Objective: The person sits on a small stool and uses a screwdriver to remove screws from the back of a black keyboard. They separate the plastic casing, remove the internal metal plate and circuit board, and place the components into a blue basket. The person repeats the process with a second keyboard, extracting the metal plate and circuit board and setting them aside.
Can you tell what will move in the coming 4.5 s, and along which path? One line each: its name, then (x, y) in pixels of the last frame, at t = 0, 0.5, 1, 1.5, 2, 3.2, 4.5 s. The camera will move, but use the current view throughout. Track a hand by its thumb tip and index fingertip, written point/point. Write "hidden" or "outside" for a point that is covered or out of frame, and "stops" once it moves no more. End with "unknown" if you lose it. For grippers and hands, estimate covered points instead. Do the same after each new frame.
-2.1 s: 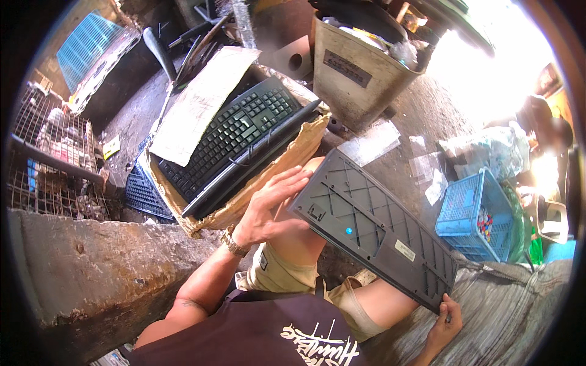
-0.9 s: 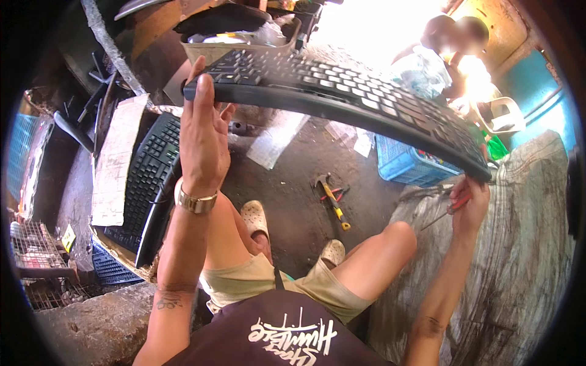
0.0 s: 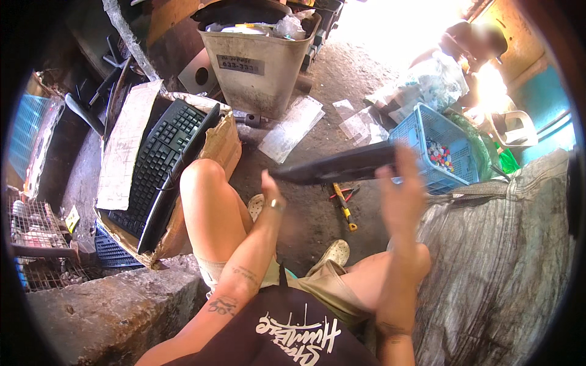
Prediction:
black keyboard (base shell with circuit film): (339, 167) (340, 177) (302, 168) (288, 190) (296, 191) (309, 150) (319, 155)
black keyboard top cover with keys: (339, 164) (341, 174) hidden hidden hidden (308, 138) (318, 149)
red-handled screwdriver: (419, 209) (382, 198) (359, 191) hidden hidden hidden (286, 221)
yellow and black claw hammer: (343, 204) (343, 204) (343, 204) (343, 204) hidden (336, 198) (379, 179)
left hand: (264, 167)/(275, 176) (317, 181)/(311, 170) (269, 133)/(276, 131) (236, 147)/(259, 155) (247, 152)/(277, 156) (297, 162)/(297, 155) (312, 152)/(313, 148)
right hand: (384, 170)/(402, 142) (358, 181)/(371, 149) (359, 196)/(359, 187) (335, 230)/(341, 210) (343, 230)/(344, 214) (347, 209)/(350, 211) (368, 195)/(370, 199)

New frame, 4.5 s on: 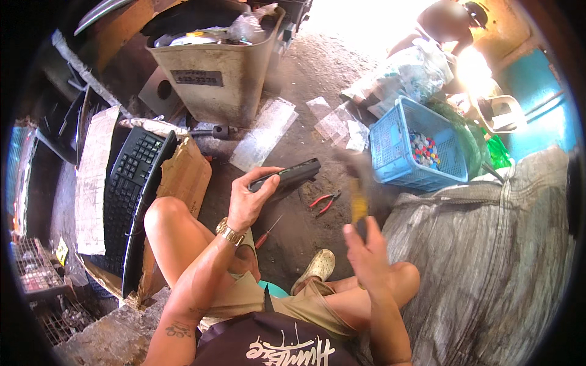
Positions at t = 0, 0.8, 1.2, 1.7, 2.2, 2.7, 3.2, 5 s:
black keyboard (base shell with circuit film): (287, 178) (310, 205) (318, 221) (325, 220) (358, 215) (356, 202) (355, 207) (298, 201)
black keyboard top cover with keys: (286, 172) (308, 204) (301, 193) (247, 178) (170, 151) hidden hidden hidden
white rubber keyboard membrane: hidden hidden (314, 223) (323, 220) (358, 215) (354, 202) (354, 206) (294, 204)
yellow and black claw hammer: (357, 201) hidden hidden (327, 231) stops
left hand: (279, 177)/(280, 171) (315, 226)/(315, 205) (293, 216)/(293, 194) (221, 156)/(213, 150) (114, 178)/(106, 162) unknown
right hand: (344, 223)/(347, 224) (330, 208)/(335, 194) (344, 214)/(341, 202) (371, 217)/(378, 209) (399, 217)/(406, 203) (396, 198)/(405, 185) (395, 202)/(404, 188) (232, 220)/(234, 216)

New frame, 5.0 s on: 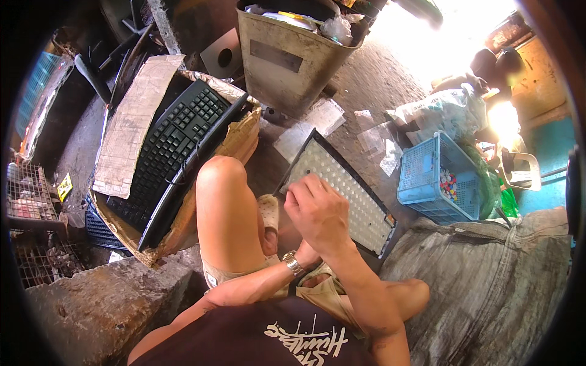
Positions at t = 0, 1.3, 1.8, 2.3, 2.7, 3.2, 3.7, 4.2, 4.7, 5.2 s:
black keyboard (base shell with circuit film): (343, 194) (301, 192) (290, 147) (290, 114) (276, 109) (281, 114) (295, 113) (296, 111) (295, 115) (298, 126)
white rubber keyboard membrane: (346, 194) (435, 156) hidden hidden hidden hidden hidden hidden hidden hidden
red-handled screwdriver: (291, 223) (291, 223) (291, 223) (307, 224) (321, 243) stops
small light-grey plastic piece: (296, 206) (296, 206) (296, 206) (296, 206) (326, 198) (361, 188) hidden hidden hidden hidden
black and amber vape device: hidden hidden hidden hidden outside outside outside outside (521, 107) (545, 189)
left hand: (341, 226)/(343, 225) (300, 201)/(291, 198) (289, 161)/(282, 160) (279, 122)/(272, 115) (263, 118)/(253, 115) (265, 124)/(262, 125) (287, 127)/(289, 131) (293, 127)/(295, 130) (282, 123)/(283, 126) (282, 121)/(278, 120)
right hand: (293, 192)/(296, 188) (476, 142)/(477, 142) (361, 201)/(361, 200) (289, 229)/(291, 229) (293, 212)/(292, 206) (367, 188)/(366, 190) outside outside (503, 94)/(525, 89) (537, 176)/(549, 175)

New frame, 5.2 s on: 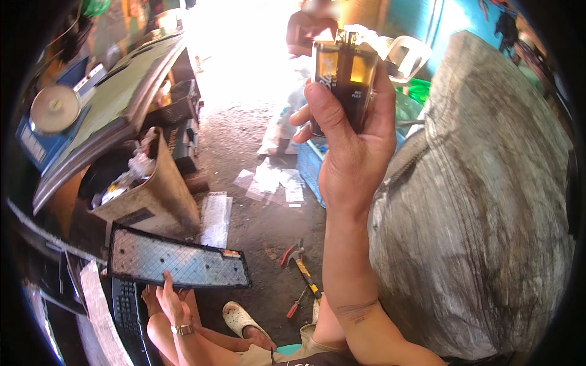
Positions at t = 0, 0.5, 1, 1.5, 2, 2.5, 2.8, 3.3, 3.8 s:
black and amber vape device: (342, 84) (387, 90) (391, 98) (395, 95) (428, 99) (421, 99) (419, 99) (409, 97) (299, 133)
right hand: (306, 98)/(348, 54) (361, 91)/(390, 67) (366, 98)/(395, 71) (372, 99)/(401, 71) (418, 104)/(441, 80) (414, 107)/(434, 75) (412, 108)/(431, 74) (401, 106)/(421, 74) (289, 174)/(293, 116)

